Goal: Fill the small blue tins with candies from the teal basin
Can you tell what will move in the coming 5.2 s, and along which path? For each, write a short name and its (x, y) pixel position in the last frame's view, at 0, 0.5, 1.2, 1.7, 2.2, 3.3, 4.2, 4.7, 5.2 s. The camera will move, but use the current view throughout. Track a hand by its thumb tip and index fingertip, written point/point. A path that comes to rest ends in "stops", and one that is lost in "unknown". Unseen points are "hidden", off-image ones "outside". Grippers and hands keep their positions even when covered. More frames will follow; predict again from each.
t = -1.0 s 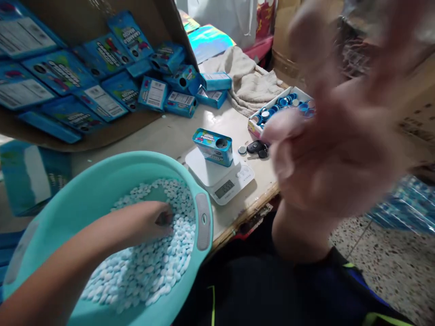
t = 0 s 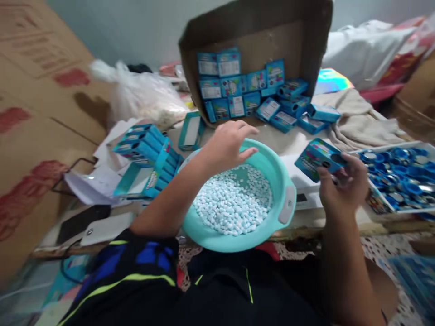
small blue candy tin: (319, 160) (191, 169) (127, 162) (122, 162) stops
small blue candy tin: (324, 113) (324, 113) (324, 113) (324, 113) (324, 113) (320, 101) hidden hidden (214, 165)
left hand: (256, 156)/(261, 138) (200, 184)/(162, 138) (149, 166)/(116, 151) (156, 176)/(94, 158) unknown
right hand: (318, 170)/(338, 155) (210, 209)/(200, 177) (251, 201)/(241, 188) (252, 199)/(244, 191) (276, 185)/(267, 184) (317, 112)/(324, 96) (212, 179)/(227, 171) unknown

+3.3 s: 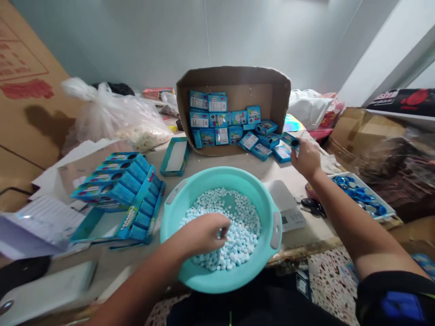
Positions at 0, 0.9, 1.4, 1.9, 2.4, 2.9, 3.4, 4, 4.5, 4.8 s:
small blue candy tin: (291, 141) hidden hidden (207, 193) (215, 210) (214, 204) (216, 213) (218, 208) stops
right hand: (290, 149)/(293, 138) (206, 208)/(220, 198) unknown

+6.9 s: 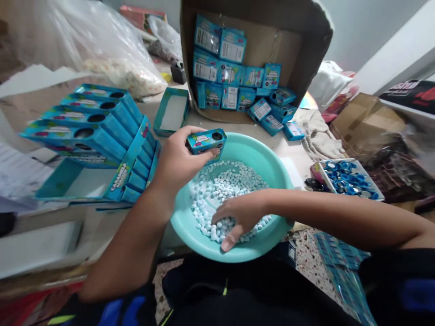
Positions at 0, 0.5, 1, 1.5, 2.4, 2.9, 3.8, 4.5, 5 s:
small blue candy tin: (207, 145) (211, 154) (215, 162) (223, 168) (224, 161) (217, 156) (222, 157) (220, 153) (317, 161)

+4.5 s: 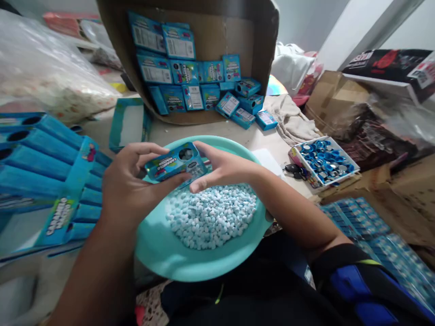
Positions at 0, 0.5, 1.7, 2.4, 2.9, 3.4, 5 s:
small blue candy tin: (177, 167) (288, 150) (282, 153) (280, 154) (257, 153) (249, 152) (276, 150)
right hand: (185, 190)/(182, 159) (276, 155)/(290, 142) (303, 176)/(299, 173) (278, 162)/(288, 147) (264, 162)/(250, 155) (259, 159)/(245, 150) (272, 159)/(292, 136)

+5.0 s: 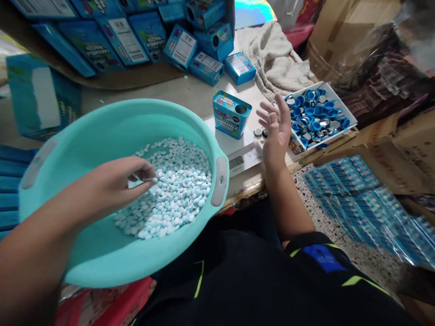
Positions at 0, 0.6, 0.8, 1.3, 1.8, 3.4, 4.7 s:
small blue candy tin: (231, 114) (231, 114) (231, 114) (133, 178) hidden outside outside
small blue candy tin: (207, 68) (207, 68) (207, 68) (207, 68) (207, 68) (205, 90) (94, 175)
left hand: (153, 182)/(150, 180) (155, 180)/(151, 178) (159, 185)/(155, 172) unknown
right hand: (236, 128)/(256, 90) (242, 125)/(258, 93) (238, 135)/(249, 105) (168, 196)/(159, 151) (154, 230)/(153, 212) (205, 94)/(213, 68) (175, 241)/(171, 201)

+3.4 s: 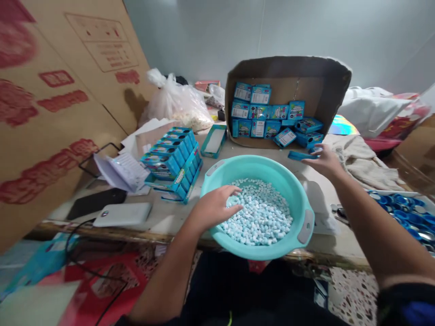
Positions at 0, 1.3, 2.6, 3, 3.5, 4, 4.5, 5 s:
small blue candy tin: (302, 157) (237, 176) (232, 181) (235, 177) (235, 176) (236, 179) (239, 172) (237, 170)
left hand: (242, 203)/(242, 191) (243, 180)/(239, 169) (243, 185)/(239, 172) (240, 184)/(239, 173) (244, 186)/(244, 174) (246, 188)/(248, 174) (246, 179)/(243, 167) (244, 175)/(240, 155)
right hand: (303, 159)/(314, 147) (251, 244)/(251, 215) (248, 242)/(232, 219) (245, 224)/(236, 219) (236, 158)/(242, 152) (235, 156)/(247, 159) (248, 147)/(251, 155) (229, 174)/(232, 163)

